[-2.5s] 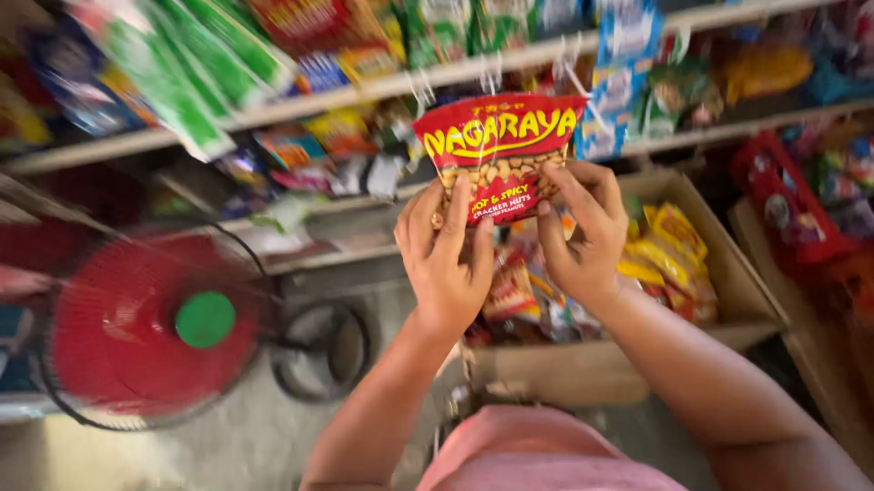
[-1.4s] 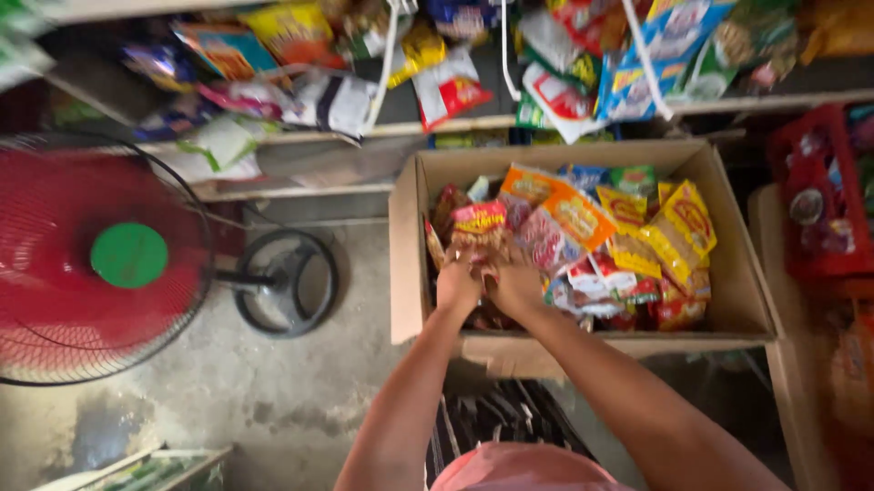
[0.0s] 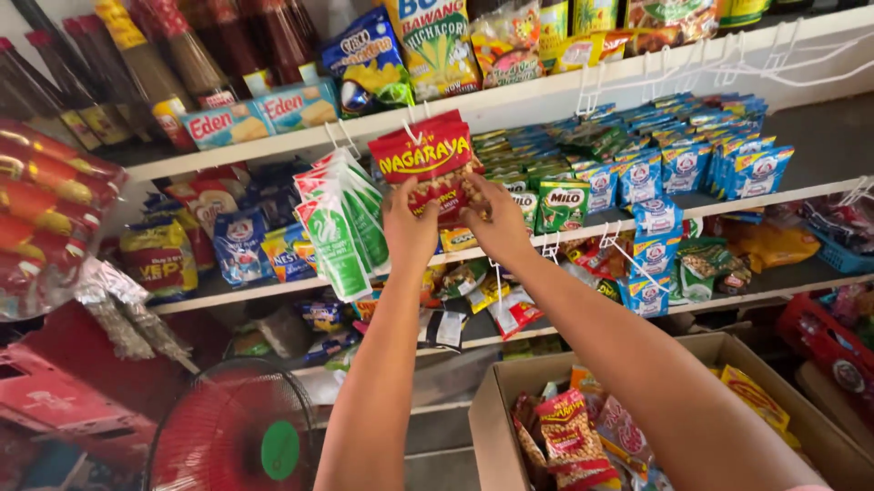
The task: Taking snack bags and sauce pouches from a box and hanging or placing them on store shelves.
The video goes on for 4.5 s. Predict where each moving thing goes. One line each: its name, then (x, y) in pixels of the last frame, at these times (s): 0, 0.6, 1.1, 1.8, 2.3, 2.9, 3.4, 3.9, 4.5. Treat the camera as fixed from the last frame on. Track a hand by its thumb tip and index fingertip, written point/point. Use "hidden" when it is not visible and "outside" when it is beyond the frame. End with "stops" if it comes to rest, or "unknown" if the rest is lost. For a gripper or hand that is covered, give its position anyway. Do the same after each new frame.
red Nagaraya cracker nuts bag: (426, 166) (417, 180) (416, 185) (554, 319) (568, 423) (545, 417) (550, 390) (553, 392) (561, 396)
red Nagaraya cracker nuts bag: hidden hidden hidden hidden hidden hidden hidden (430, 158) (435, 179)
left hand: (432, 204)/(409, 182) (402, 206)/(393, 188) (385, 208)/(374, 184) (522, 369)/(508, 341) (557, 459)/(547, 433) (551, 464)/(536, 426) (551, 429)/(548, 408) (532, 325)/(537, 313) (427, 194)/(390, 180)
right hand: (465, 214)/(468, 175) (463, 189)/(456, 179) (476, 193)/(464, 176) (595, 364)/(581, 344) (597, 451)/(585, 437) (578, 456)/(557, 424) (577, 435)/(573, 415) (542, 328)/(538, 322) (467, 196)/(472, 169)

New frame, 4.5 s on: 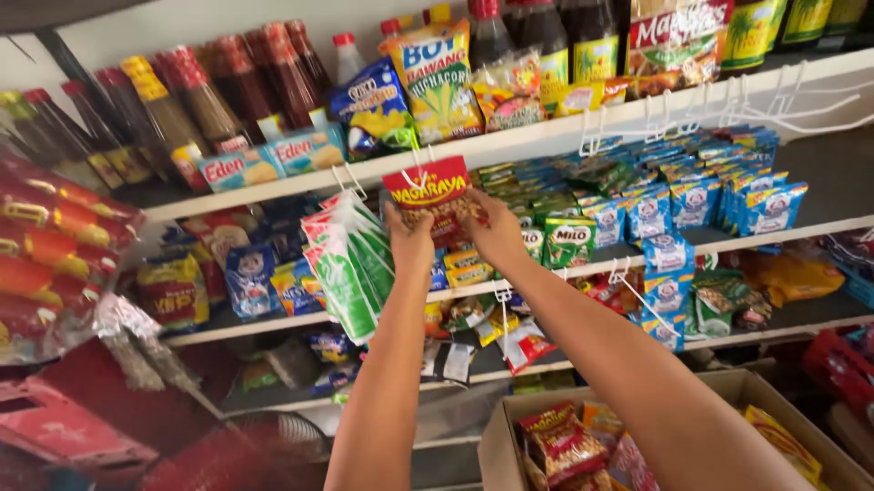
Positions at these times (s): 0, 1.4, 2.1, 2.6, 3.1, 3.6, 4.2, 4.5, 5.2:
red Nagaraya cracker nuts bag: (433, 200) (411, 177) (486, 271) (559, 447) (534, 444) (535, 434) (549, 457) stops
red Nagaraya cracker nuts bag: hidden hidden hidden hidden hidden hidden (415, 206) (415, 206) (434, 210)
left hand: (426, 215)/(389, 201) (372, 183)/(363, 175) (453, 302)/(454, 304) (541, 472)/(546, 453) outside/(532, 463) (547, 478)/(540, 456) (496, 378)/(502, 360) (437, 271)/(435, 254) (402, 145)/(396, 116)
right hand: (466, 217)/(470, 190) (450, 158)/(451, 128) (536, 305)/(544, 243) outside/(589, 439) outside/(548, 466) (555, 481)/(551, 455) (509, 381)/(504, 369) (461, 261)/(462, 231) (432, 186)/(428, 179)

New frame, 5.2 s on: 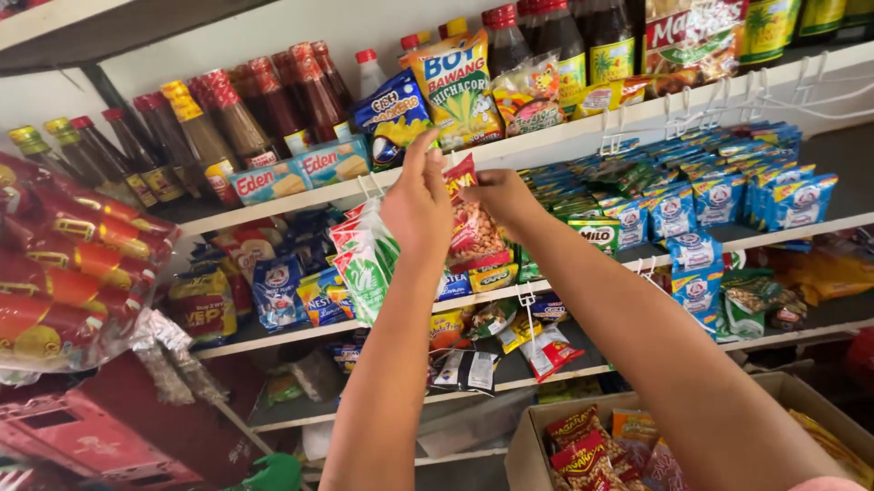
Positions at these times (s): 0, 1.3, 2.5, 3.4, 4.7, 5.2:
red Nagaraya cracker nuts bag: (467, 215) (501, 222) outside outside stops
green and white Silver Swan pouch: hidden hidden hidden hidden (329, 289) (495, 362)
left hand: (438, 155)/(432, 129) (440, 186)/(409, 160) outside (464, 407)/(467, 398) (288, 284)/(279, 270) (493, 389)/(488, 364)
right hand: (462, 193)/(458, 187) (522, 196)/(510, 189) outside (522, 416)/(511, 410) (343, 256)/(341, 253) (521, 334)/(516, 327)

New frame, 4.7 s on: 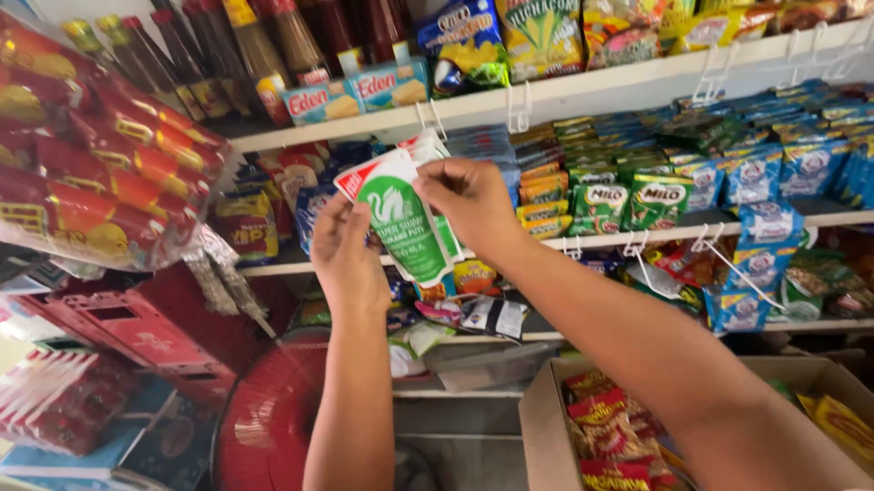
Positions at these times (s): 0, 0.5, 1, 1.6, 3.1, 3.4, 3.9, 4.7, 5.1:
green and white Silver Swan pouch: (400, 218) (555, 310) (620, 454) (651, 487) hidden hidden hidden hidden hidden
green and white Silver Swan pouch: hidden hidden hidden hidden (400, 196) (394, 208) (372, 211) (598, 322) (652, 429)
left hand: (362, 208)/(353, 193) (549, 336)/(546, 312) (619, 475)/(619, 467) outside/(640, 480) (404, 217)/(383, 202) (393, 215)/(393, 215) (366, 219)/(368, 215) (575, 343)/(571, 347) (636, 435)/(634, 431)
right hand: (418, 185)/(415, 183) (587, 285)/(582, 279) (645, 465)/(642, 429) outside/(661, 481) (414, 220)/(422, 180) (422, 199)/(425, 174) (411, 193)/(404, 185) (607, 349)/(600, 326) (669, 452)/(667, 424)

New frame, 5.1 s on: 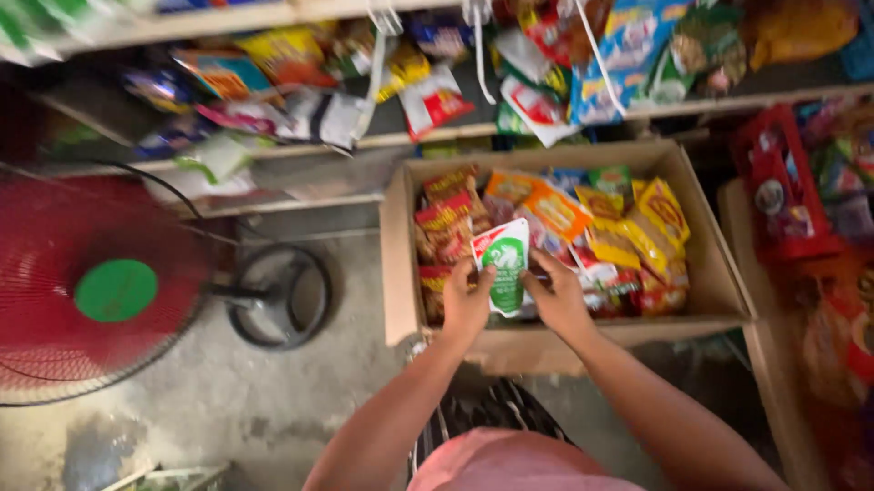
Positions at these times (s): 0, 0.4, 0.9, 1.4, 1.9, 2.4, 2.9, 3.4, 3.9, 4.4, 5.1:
green and white Silver Swan pouch: (503, 267) (493, 283) (534, 316) stops
green and white Silver Swan pouch: hidden hidden hidden outside outside outside hidden hidden (565, 180) (517, 252) (527, 314)
left hand: (492, 265)/(491, 260) (478, 284)/(471, 277) (432, 236)/(437, 228) outside outside outside outside outside (531, 190)/(525, 184) (495, 252)/(494, 251) (449, 231)/(459, 220)
right hand: (522, 274)/(525, 248) (506, 290)/(514, 258) (461, 253)/(452, 239) (38, 24)/outside outside outside outside outside (579, 197)/(565, 183) (532, 259)/(525, 256) (467, 223)/(452, 210)

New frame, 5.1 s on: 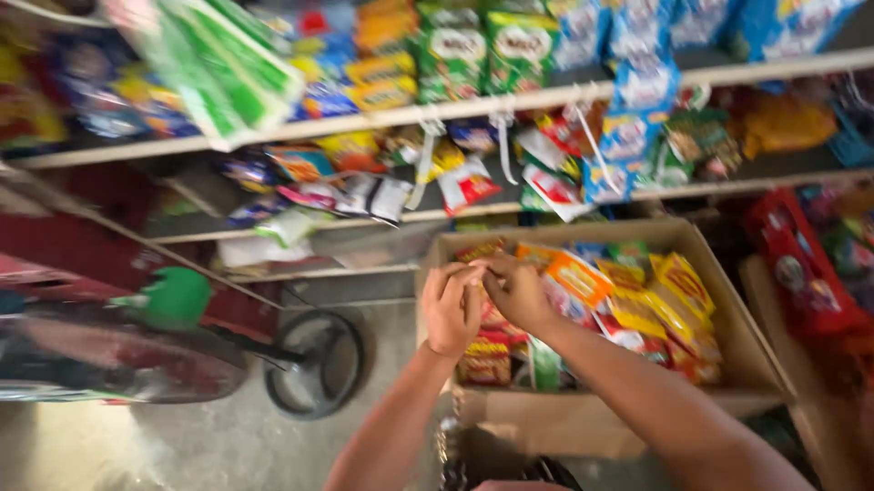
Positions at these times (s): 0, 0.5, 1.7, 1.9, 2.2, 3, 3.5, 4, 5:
green and white Silver Swan pouch: hidden (128, 44) (109, 84) (30, 79) (16, 113) (520, 279) (534, 290) (557, 358) hidden
left hand: (470, 277)/(477, 269) (112, 63)/(73, 40) (55, 26)/(69, 42) outside outside (490, 247)/(491, 244) (530, 318)/(518, 297) (499, 281)/(498, 276) (150, 5)/outside
right hand: (484, 273)/(473, 263) (225, 83)/(206, 51) (93, 9)/(122, 19) outside (63, 38)/(92, 53) (543, 286)/(537, 291) (556, 298)/(552, 284) (510, 282)/(505, 276) (204, 2)/outside

